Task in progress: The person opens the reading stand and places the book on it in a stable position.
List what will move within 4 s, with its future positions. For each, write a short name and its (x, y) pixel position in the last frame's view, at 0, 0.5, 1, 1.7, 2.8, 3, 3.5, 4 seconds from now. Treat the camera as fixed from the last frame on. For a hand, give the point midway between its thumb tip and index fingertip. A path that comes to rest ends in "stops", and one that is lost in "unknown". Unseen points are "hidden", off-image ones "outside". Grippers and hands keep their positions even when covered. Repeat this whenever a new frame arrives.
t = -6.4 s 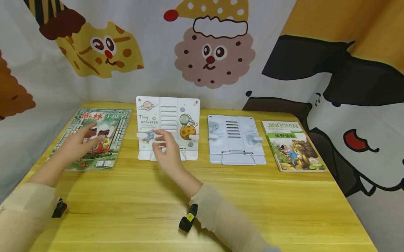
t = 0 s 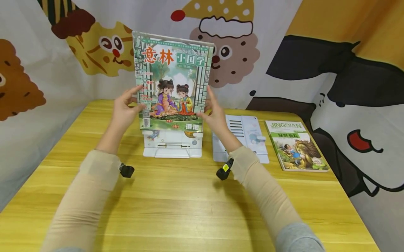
green magazine with two girls on the cover: (172, 84) (172, 84) (172, 84) (170, 104) (172, 109) stops
left hand: (144, 94) (145, 94) (145, 94) (147, 111) (161, 114) (182, 123) (219, 144) (227, 154)
right hand: (203, 99) (203, 99) (203, 99) (200, 112) (229, 126) (240, 133) (257, 149) (259, 155)

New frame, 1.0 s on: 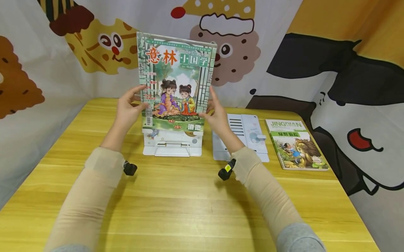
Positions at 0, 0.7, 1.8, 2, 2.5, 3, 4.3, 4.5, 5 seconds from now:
green magazine with two girls on the cover: (175, 85) (173, 104) (175, 109) stops
left hand: (148, 94) (149, 111) (164, 115) (186, 124) (221, 144) (228, 153) (230, 155) stops
right hand: (205, 100) (202, 112) (231, 125) (241, 133) (257, 148) (259, 153) stops

